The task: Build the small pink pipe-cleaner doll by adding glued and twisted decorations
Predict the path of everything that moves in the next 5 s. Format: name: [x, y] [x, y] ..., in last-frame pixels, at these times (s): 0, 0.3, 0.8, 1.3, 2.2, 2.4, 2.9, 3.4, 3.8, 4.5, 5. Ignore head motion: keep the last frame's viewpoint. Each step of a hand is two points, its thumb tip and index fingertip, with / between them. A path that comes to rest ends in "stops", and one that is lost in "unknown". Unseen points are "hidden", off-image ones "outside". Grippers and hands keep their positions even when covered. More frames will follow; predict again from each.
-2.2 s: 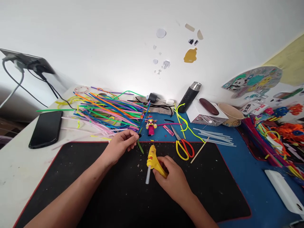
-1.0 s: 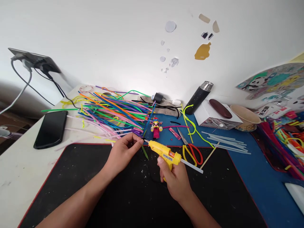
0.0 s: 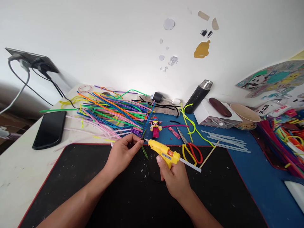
yellow hot glue gun: [165, 153] [165, 153] [164, 153] [165, 153] [163, 153] [163, 153] [165, 152] [165, 152] [164, 153] [172, 158] [171, 156]
small black pipe-cleaner piece: [144, 140] [144, 139] [143, 139] [144, 139] [143, 140] [143, 140] [144, 140] [143, 139] [143, 140] [138, 134] [144, 139]
left hand: [143, 140]/[140, 146] [143, 140]/[140, 146] [143, 140]/[140, 145] [144, 140]/[140, 146] [143, 139]/[140, 145] [143, 139]/[139, 145] [143, 140]/[139, 145] [143, 140]/[139, 145] [143, 139]/[139, 145] [137, 135]/[133, 140] [144, 139]/[139, 145]
right hand: [157, 156]/[157, 167] [157, 156]/[158, 167] [156, 157]/[156, 168] [157, 157]/[161, 172] [156, 158]/[160, 173] [156, 157]/[160, 172] [158, 156]/[159, 170] [158, 156]/[163, 172] [157, 158]/[159, 172] [166, 160]/[164, 161] [169, 160]/[170, 159]

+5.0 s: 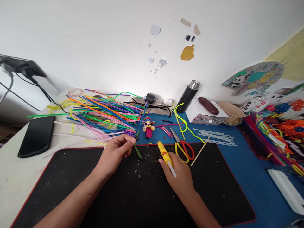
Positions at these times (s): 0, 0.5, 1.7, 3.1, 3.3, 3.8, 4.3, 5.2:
yellow hot glue gun: [164, 154] [155, 155] [159, 150] stops
small black pipe-cleaner piece: [136, 139] [140, 142] [153, 152] [152, 152] [152, 152] [151, 153] [153, 152] [163, 149]
left hand: [136, 139]/[132, 146] [140, 141]/[136, 148] [152, 151]/[148, 160] [153, 152]/[148, 153] [153, 153]/[148, 154] [153, 153]/[147, 154] [156, 155]/[150, 157] [152, 120]/[145, 119]
right hand: [162, 159]/[163, 157] [162, 160]/[161, 153] [152, 155]/[152, 154] [153, 154]/[152, 156] [153, 154]/[152, 156] [152, 154]/[151, 155] [154, 153]/[154, 156] [165, 149]/[164, 154]

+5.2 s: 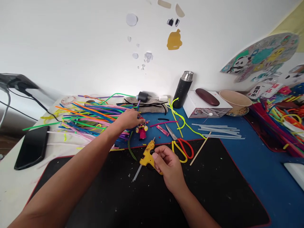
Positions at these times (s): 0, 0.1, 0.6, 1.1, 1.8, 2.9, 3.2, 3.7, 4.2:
pink pipe-cleaner doll: [143, 129] [142, 129] [142, 130] [132, 129] [128, 142] [131, 144] stops
small black pipe-cleaner piece: [152, 152] [152, 152] [151, 153] [146, 155] [134, 161] [135, 160] [135, 160] stops
left hand: [145, 120]/[140, 120] [145, 120]/[140, 121] [147, 120]/[139, 119] [138, 116]/[130, 114] [138, 128]/[131, 122] [141, 131]/[135, 125] stops
right hand: [153, 152]/[155, 156] [153, 151]/[155, 155] [151, 153]/[153, 157] [145, 154]/[149, 159] [134, 160]/[140, 162] [135, 159]/[141, 161] [135, 159]/[140, 161] [136, 157]/[141, 159] [138, 157]/[142, 159]

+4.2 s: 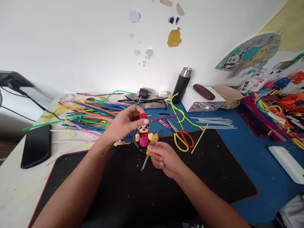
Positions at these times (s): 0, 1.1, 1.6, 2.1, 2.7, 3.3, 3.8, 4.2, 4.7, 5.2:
small black pipe-cleaner piece: [146, 148] [147, 146] [146, 145] [147, 145] [148, 145] [148, 145] [148, 144] [148, 141] [149, 141] hidden
left hand: [151, 122]/[143, 117] [149, 119]/[140, 114] [151, 118]/[142, 115] [151, 118]/[143, 115] [151, 120]/[144, 116] [152, 121]/[144, 116] [152, 119]/[143, 115] [149, 116]/[141, 113] [151, 118]/[142, 114] [151, 118]/[142, 115]
right hand: [147, 146]/[150, 149] [149, 143]/[146, 148] [148, 142]/[145, 147] [148, 142]/[149, 145] [149, 142]/[150, 144] [149, 143]/[150, 144] [150, 142]/[150, 144] [152, 141]/[149, 143] [150, 138]/[152, 144] [149, 141]/[150, 143]

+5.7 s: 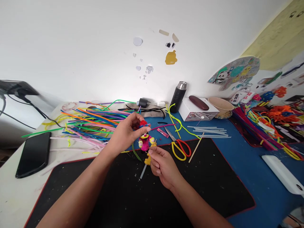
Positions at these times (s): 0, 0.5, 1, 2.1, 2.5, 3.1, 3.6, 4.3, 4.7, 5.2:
pink pipe-cleaner doll: [145, 138] [145, 138] [145, 137] [145, 135] [145, 136] [146, 137] [141, 128] [145, 128] stops
left hand: [151, 128]/[143, 125] [152, 129]/[144, 125] [151, 128]/[143, 124] [149, 125]/[141, 122] [150, 127]/[142, 123] [151, 129]/[143, 124] [144, 121]/[137, 118] [150, 127]/[146, 123] [149, 127]/[147, 119] [150, 127]/[146, 122]
right hand: [149, 149]/[150, 152] [148, 150]/[149, 152] [149, 149]/[150, 150] [148, 150]/[150, 155] [150, 150]/[151, 154] [150, 152]/[151, 153] [153, 154]/[147, 153] [170, 147]/[165, 148] stops

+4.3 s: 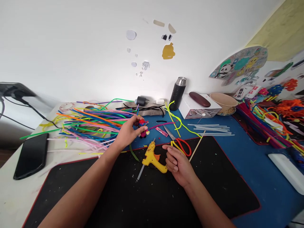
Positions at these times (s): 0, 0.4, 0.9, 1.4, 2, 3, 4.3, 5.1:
pink pipe-cleaner doll: [143, 128] [143, 128] [143, 128] [145, 125] [148, 129] [150, 130] [149, 129] [148, 129]
left hand: [147, 127]/[143, 122] [146, 127]/[144, 117] [147, 126]/[144, 121] [149, 124]/[142, 114] [149, 129]/[146, 118] [151, 131]/[148, 121] stops
right hand: [167, 148]/[164, 148] [169, 147]/[166, 147] [169, 147]/[165, 147] [161, 144]/[155, 141] [154, 145]/[152, 144] [157, 145]/[154, 143] [154, 144]/[152, 144] [156, 143]/[153, 140]

